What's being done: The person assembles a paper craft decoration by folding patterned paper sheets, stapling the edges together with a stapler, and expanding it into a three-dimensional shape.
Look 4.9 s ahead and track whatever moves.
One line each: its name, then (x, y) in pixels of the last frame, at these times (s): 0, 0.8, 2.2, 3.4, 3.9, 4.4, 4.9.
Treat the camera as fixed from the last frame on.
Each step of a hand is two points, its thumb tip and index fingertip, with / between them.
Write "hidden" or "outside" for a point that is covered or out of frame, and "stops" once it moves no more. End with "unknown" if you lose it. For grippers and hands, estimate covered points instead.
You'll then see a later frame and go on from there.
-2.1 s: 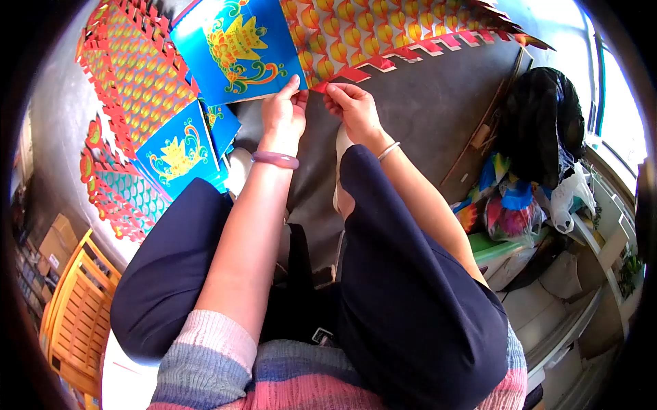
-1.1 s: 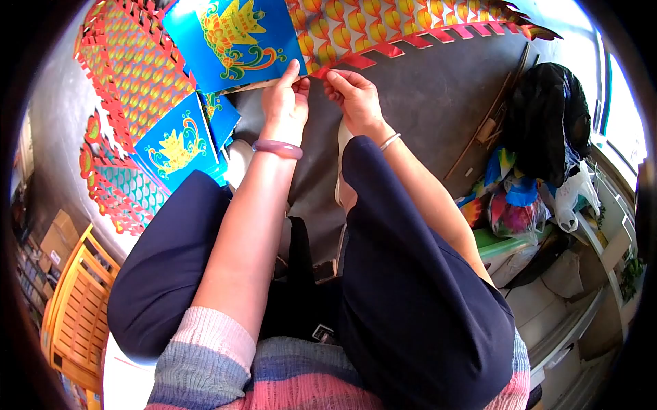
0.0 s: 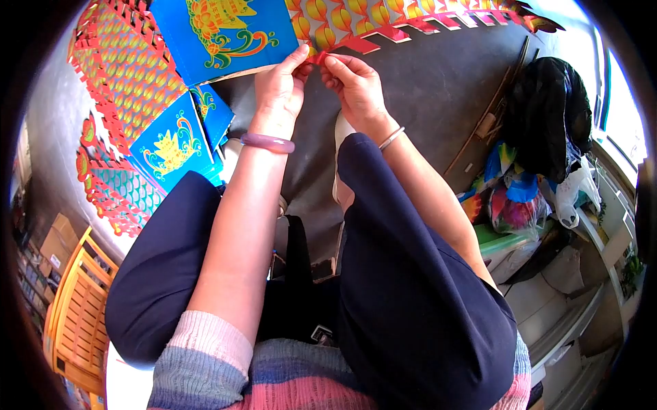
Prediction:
orange patterned paper decoration with blue base and red flower tip: (349, 15) (351, 15) (371, 10) outside (360, 7) stops
white plier stapler: hidden hidden (363, 369) (401, 121) (369, 105) (347, 90) (344, 88)
right hand: (330, 58)/(324, 58) (331, 58)/(324, 60) (389, 377)/(401, 370) (404, 169)/(396, 146) (364, 146)/(365, 129) (354, 132)/(354, 120) (351, 127)/(353, 117)

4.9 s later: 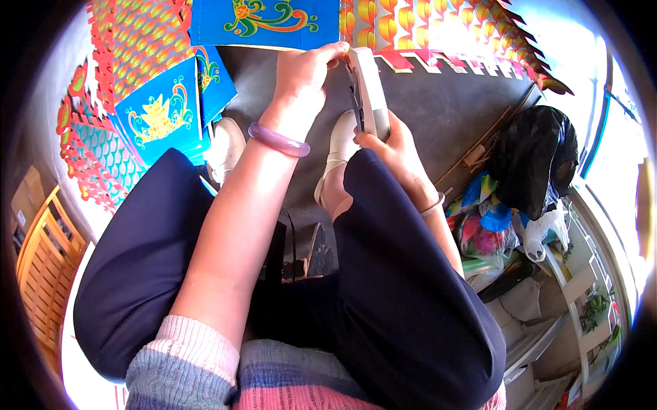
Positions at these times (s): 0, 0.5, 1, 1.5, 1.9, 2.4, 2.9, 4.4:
orange patterned paper decoration with blue base and red flower tip: (406, 25) (406, 19) (385, 12) (367, 11) (370, 16) (363, 16) (364, 20) (367, 23)
white plier stapler: (368, 94) (371, 94) (383, 101) stops
left hand: (341, 42)/(338, 41) (334, 38)/(327, 34) (280, 23)/(278, 23) (264, 29)/(277, 32) (293, 44)/(306, 49) (377, 57)/(370, 56) stops
right hand: (362, 134)/(364, 124) (365, 128)/(374, 107) (438, 72)/(429, 76) (428, 60)/(422, 62) (424, 63)/(419, 62) (415, 67)/(410, 66) stops

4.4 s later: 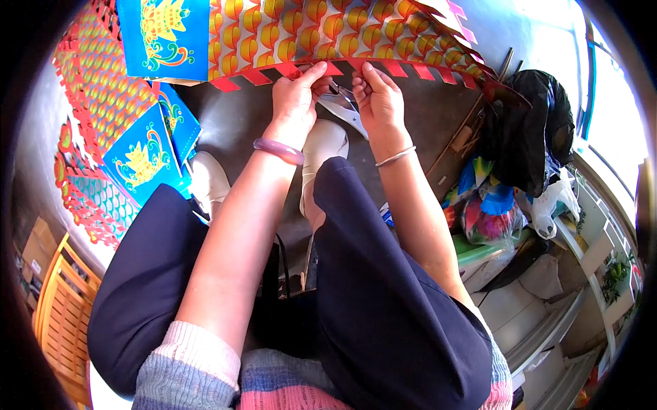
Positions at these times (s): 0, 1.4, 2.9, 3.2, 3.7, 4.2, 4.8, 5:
orange patterned paper decoration with blue base and red flower tip: (303, 31) (298, 28) (299, 9) outside outside (265, 8) (261, 15) (263, 17)
white plier stapler: (344, 108) (372, 112) (369, 106) stops
left hand: (322, 64)/(315, 61) (327, 59)/(323, 59) (315, 46)/(311, 44) (341, 30)/(334, 25) outside (326, 57)/(317, 51) (363, 66)/(353, 58) (362, 64)/(349, 55)
right hand: (368, 64)/(362, 67) (366, 140)/(357, 133) (367, 130)/(388, 105) (475, 84)/(452, 73) (422, 51)/(422, 49) (366, 74)/(365, 69) (386, 88)/(385, 85) (384, 88)/(383, 85)

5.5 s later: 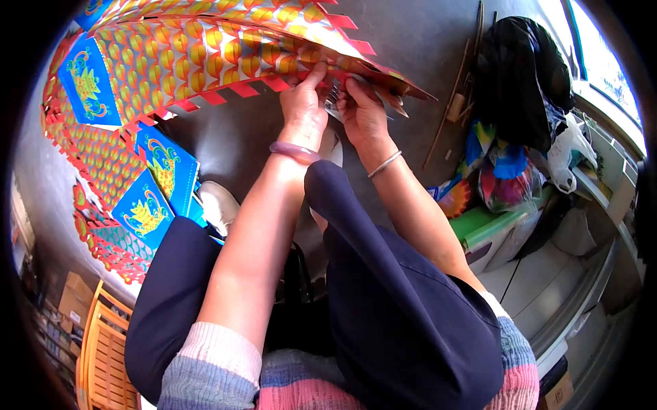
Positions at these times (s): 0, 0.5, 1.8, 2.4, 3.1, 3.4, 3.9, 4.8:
orange patterned paper decoration with blue base and red flower tip: (218, 49) (217, 49) (209, 54) (208, 59) (206, 60) (205, 48) hidden hidden
white plier stapler: (334, 105) (334, 105) (356, 134) (351, 109) (346, 100) (354, 90) hidden hidden
left hand: (322, 64)/(309, 60) (321, 63)/(310, 59) (322, 59)/(309, 58) (320, 58)/(311, 57) (321, 59)/(311, 58) (323, 47)/(314, 43) unknown
right hand: (350, 81)/(352, 75) (349, 81)/(349, 78) (358, 159)/(348, 143) (339, 127)/(346, 119) (332, 114)/(340, 112) (341, 104)/(352, 97) unknown

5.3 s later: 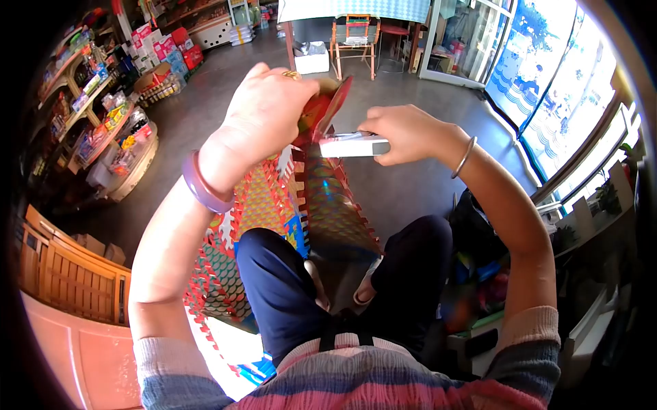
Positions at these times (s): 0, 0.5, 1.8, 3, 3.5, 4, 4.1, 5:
orange patterned paper decoration with blue base and red flower tip: (328, 190) (337, 190) (332, 183) (332, 184) (332, 187) (329, 186) (329, 187) (303, 174)
white plier stapler: (355, 145) (352, 147) (367, 137) (344, 141) (343, 139) (337, 136) (337, 135) (313, 113)
left hand: (290, 104)/(304, 95) (306, 126)/(316, 125) (309, 100)/(309, 89) (310, 104)/(309, 93) (312, 103)/(312, 95) (311, 102)/(311, 94) (312, 102)/(312, 94) (283, 56)/(278, 45)
right hand: (383, 154)/(372, 135) (336, 155)/(345, 143) (373, 167)/(375, 139) (362, 163)/(365, 132) (366, 157)/(364, 130) (361, 149)/(361, 133) (362, 149)/(361, 132) (314, 147)/(313, 111)

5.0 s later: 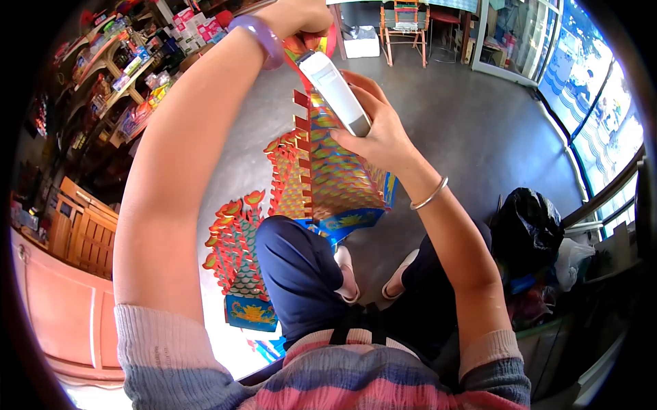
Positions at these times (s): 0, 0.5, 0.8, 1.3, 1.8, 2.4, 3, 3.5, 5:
orange patterned paper decoration with blue base and red flower tip: (334, 159) (359, 146) (372, 151) (371, 161) (378, 168) (380, 160) (387, 170) (386, 170) (405, 172)
white plier stapler: (337, 94) (418, 62) (425, 62) (405, 52) (398, 60) (414, 83) (422, 91) (420, 94) (421, 102)
left hand: (312, 35)/(306, 25) (325, 17)/(340, 7) (328, 45)/(348, 20) (343, 57)/(351, 52) (345, 80)/(350, 73) (365, 62)/(361, 56) (376, 59)/(367, 55) (374, 62)/(363, 58) (386, 63)/(379, 56)
right hand: (337, 131)/(338, 92) (409, 61)/(392, 49) (426, 59)/(408, 51) (401, 39)/(376, 41) (390, 52)/(381, 57) (409, 82)/(392, 84) (416, 90)/(404, 94) (412, 94)/(405, 101) (456, 123)/(452, 99)

